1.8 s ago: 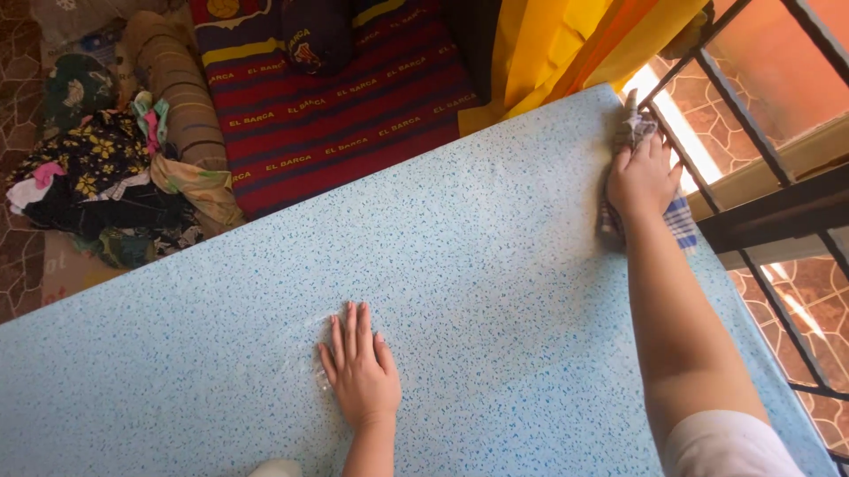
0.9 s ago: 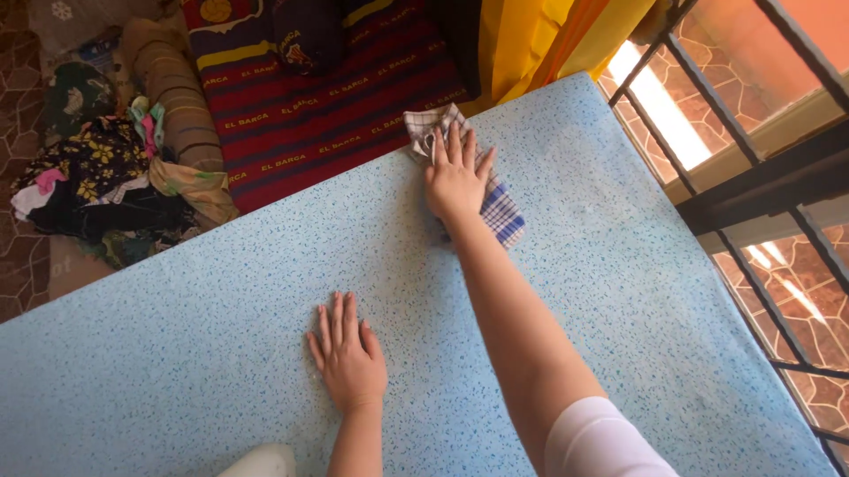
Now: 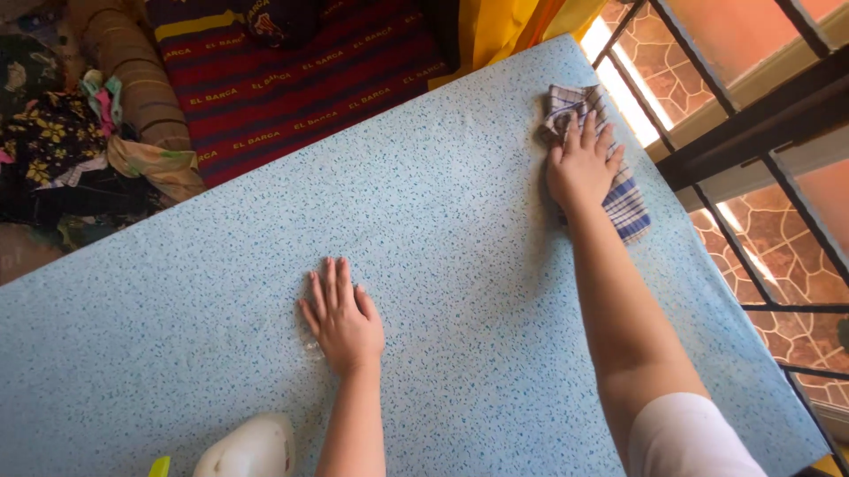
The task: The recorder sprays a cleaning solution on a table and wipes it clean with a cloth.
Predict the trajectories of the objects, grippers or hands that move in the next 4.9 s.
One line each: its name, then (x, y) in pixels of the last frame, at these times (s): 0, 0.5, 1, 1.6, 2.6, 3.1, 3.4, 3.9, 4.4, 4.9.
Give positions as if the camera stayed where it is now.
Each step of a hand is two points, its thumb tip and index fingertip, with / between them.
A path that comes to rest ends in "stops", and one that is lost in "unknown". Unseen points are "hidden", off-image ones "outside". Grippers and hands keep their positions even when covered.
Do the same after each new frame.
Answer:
blue and white plaid cloth: (596, 163) (521, 287) (557, 339) (744, 384) (656, 456) (672, 455) (758, 420) outside outside (593, 476)
left hand: (358, 288)/(339, 260) (356, 287)/(338, 258) (355, 290)/(337, 263) (431, 399)/(421, 364) (413, 440)/(407, 402) (411, 439)/(407, 405) (412, 440)/(411, 405) (408, 438)/(410, 405) (406, 441)/(407, 407) outside/(382, 471)
right hand: (557, 145)/(575, 114) (486, 291)/(475, 251) (520, 338)/(522, 293) (694, 360)/(719, 330) (611, 439)/(623, 397) (653, 471)/(643, 424) (718, 412)/(749, 377) outside/(507, 473) (521, 465)/(535, 420) (540, 449)/(553, 408)

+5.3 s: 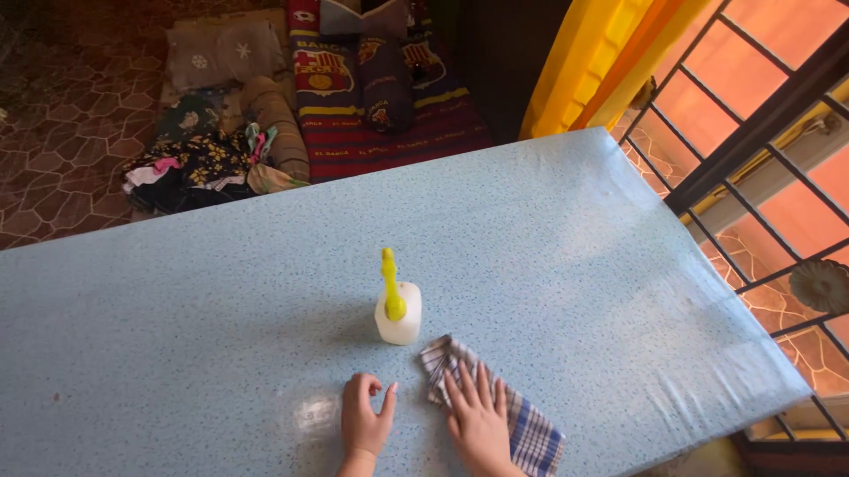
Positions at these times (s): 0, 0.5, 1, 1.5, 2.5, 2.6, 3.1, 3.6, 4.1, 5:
blue and white plaid cloth: (491, 404) (561, 382) (489, 400) (457, 408) (483, 383) (506, 372) (445, 393) (411, 370) (478, 342) (482, 356)
white spray bottle with yellow trigger: (397, 306) (397, 306) (398, 297) (313, 305) (299, 318) stops
left hand: (399, 388)/(384, 385) (403, 327)/(345, 292) (412, 304)/(396, 280) (322, 305)/(315, 284) (324, 372)/(277, 351) (325, 371)/(280, 350) (321, 370)/(284, 351) (318, 373)/(281, 355) (318, 373)/(281, 354) (334, 374)/(300, 350)
right hand: (455, 411)/(453, 369) (526, 357)/(544, 329) (458, 407)/(447, 367) (420, 412)/(422, 371) (453, 378)/(456, 340) (467, 358)/(476, 324) (418, 406)/(406, 372) (376, 364)/(374, 331) (444, 327)/(453, 299) (456, 366)/(464, 335)

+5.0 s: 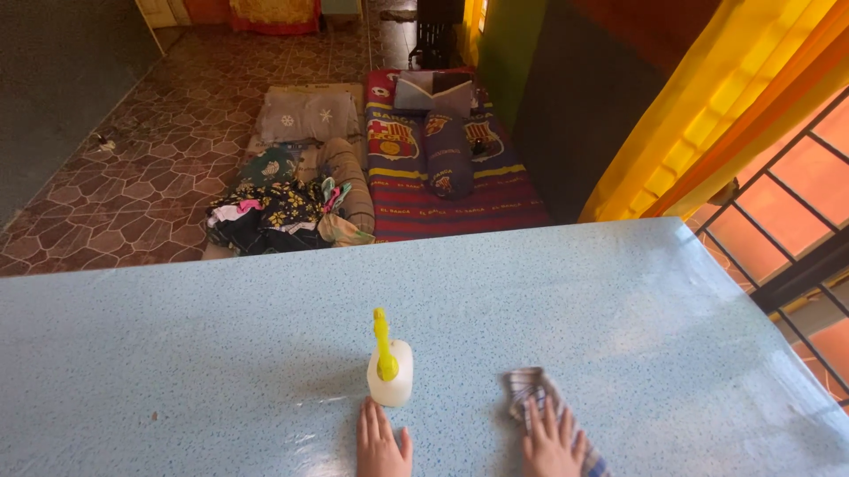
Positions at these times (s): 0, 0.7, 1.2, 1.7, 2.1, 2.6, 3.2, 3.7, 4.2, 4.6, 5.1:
blue and white plaid cloth: (550, 427) (665, 409) (517, 386) (491, 344) (479, 404) (481, 386) (424, 337) (410, 292) (558, 289) (539, 328) (422, 312)
white spray bottle with yellow trigger: (389, 366) (389, 366) (389, 366) (389, 366) (389, 366) (389, 366) (336, 341) stops
left hand: (403, 427)/(373, 398) (397, 431)/(371, 401) (394, 427)/(368, 400) (387, 427)/(359, 400) (382, 425)/(350, 398) (397, 406)/(338, 382) (356, 355)/(313, 337) stops
right hand: (523, 435)/(531, 402) (640, 403)/(654, 379) (481, 388)/(477, 356) (455, 340)/(456, 312) (440, 404)/(442, 371) (442, 385)/(443, 351) (387, 339)/(387, 309) (379, 298)/(373, 273) (526, 278)/(533, 255) (514, 328)/(524, 301) (390, 318)/(385, 292)

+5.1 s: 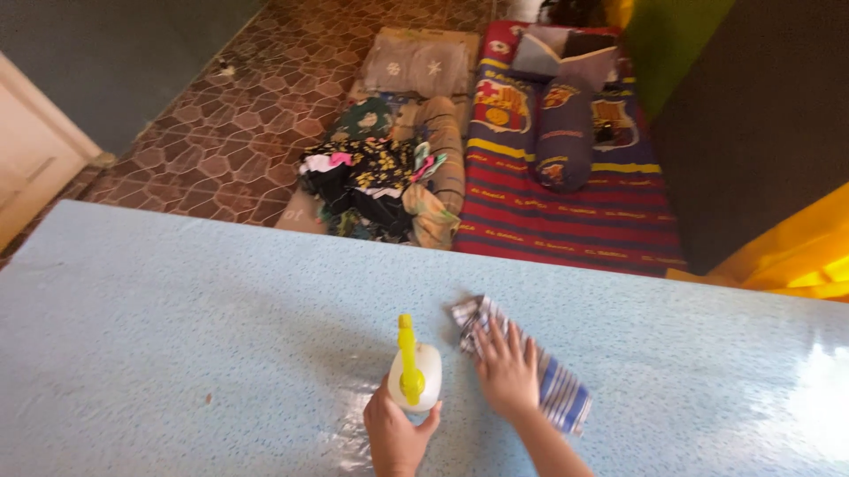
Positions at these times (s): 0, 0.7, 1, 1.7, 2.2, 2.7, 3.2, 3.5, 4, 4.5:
blue and white plaid cloth: (520, 364) (736, 364) (579, 292) (810, 369) (703, 453) outside outside outside outside outside
white spray bottle with yellow trigger: (414, 375) (412, 373) (415, 371) (397, 367) (403, 365) (413, 368) outside outside outside outside
left hand: (438, 404)/(392, 373) (441, 400)/(396, 370) (445, 397)/(400, 369) (439, 392)/(398, 377) (439, 393)/(398, 374) (435, 410)/(394, 386) outside outside outside outside
right hand: (479, 359)/(479, 325) (697, 331)/(720, 309) (540, 278)/(554, 251) (782, 342)/(804, 330) (656, 418)/(671, 392) outside outside outside outside outside

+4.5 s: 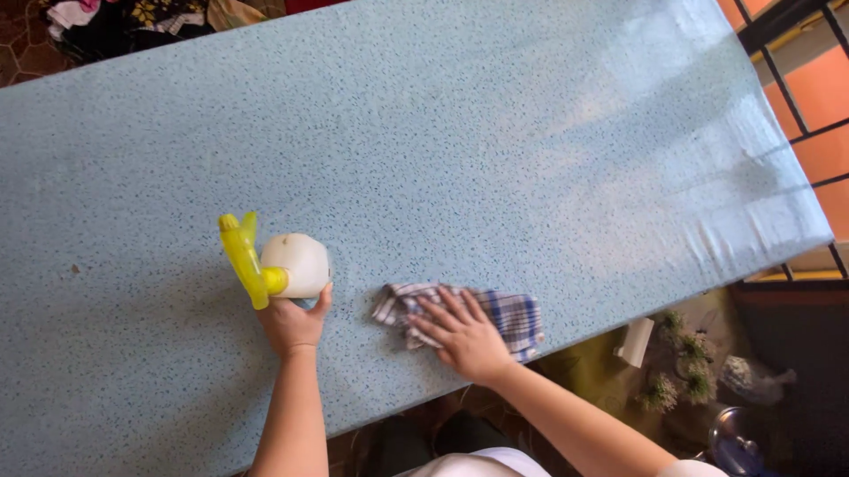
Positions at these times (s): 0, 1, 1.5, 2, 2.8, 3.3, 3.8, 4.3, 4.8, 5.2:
blue and white plaid cloth: (460, 319) (628, 271) (619, 274) (622, 271) (619, 264) (605, 252) (437, 301) (401, 222) (447, 314) (391, 297)
white spray bottle with yellow trigger: (283, 268) (311, 282) (347, 334) (338, 396) (318, 408) (225, 310) (220, 283) (191, 256) (192, 250) (199, 250)
left hand: (333, 285)/(289, 279) (315, 262)/(262, 235) (335, 265)/(330, 254) (342, 323)/(342, 312) (331, 332)/(335, 314) (183, 273)/(166, 253) (237, 272)/(203, 254) (210, 245)/(185, 236) (213, 242)/(188, 230) (217, 241)/(193, 230)
right hand: (436, 347)/(412, 315) (584, 261)/(598, 225) (576, 262)/(589, 228) (578, 262)/(591, 227) (577, 256)/(588, 223) (575, 251)/(585, 222) (409, 319)/(406, 279) (372, 231)/(376, 198) (429, 325)/(424, 286) (371, 312)/(372, 268)

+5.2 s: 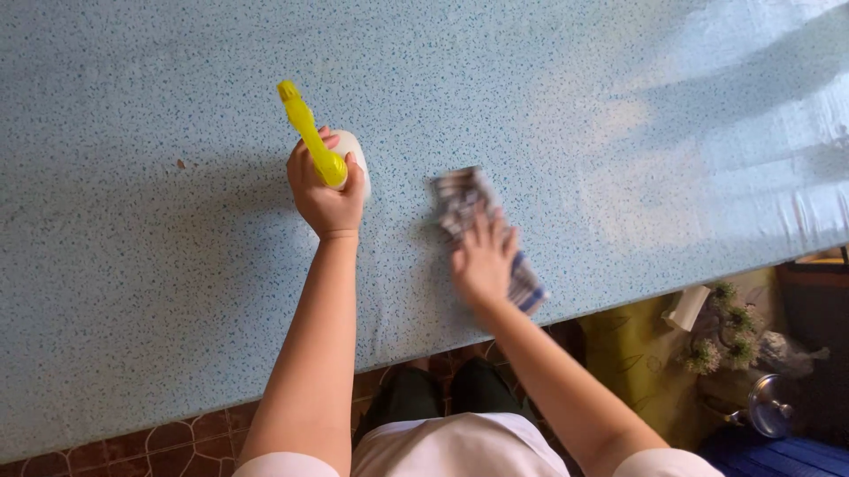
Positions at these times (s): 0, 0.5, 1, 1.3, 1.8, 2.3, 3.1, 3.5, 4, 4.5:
blue and white plaid cloth: (486, 240) (555, 220) (447, 224) (425, 140) (454, 84) (423, 131) (373, 77) (512, 11) outside outside
white spray bottle with yellow trigger: (334, 162) (335, 154) (324, 137) (286, 114) (277, 88) (272, 74) (272, 64) (273, 61) (281, 64) (272, 61)
left hand: (351, 156)/(333, 139) (352, 148)/(334, 130) (343, 133)/(324, 115) (305, 112)/(286, 91) (291, 82)/(269, 60) (288, 69)/(267, 48) (288, 62)/(267, 42) (287, 60)/(266, 37) (293, 62)/(274, 41) (281, 58)/(264, 40)
right hand: (463, 252)/(469, 209) (535, 217)/(548, 182) (412, 243)/(402, 202) (394, 159)/(379, 122) (420, 97)/(419, 53) (390, 153)/(376, 110) (343, 96)/(329, 61) outside (310, 7)/outside outside

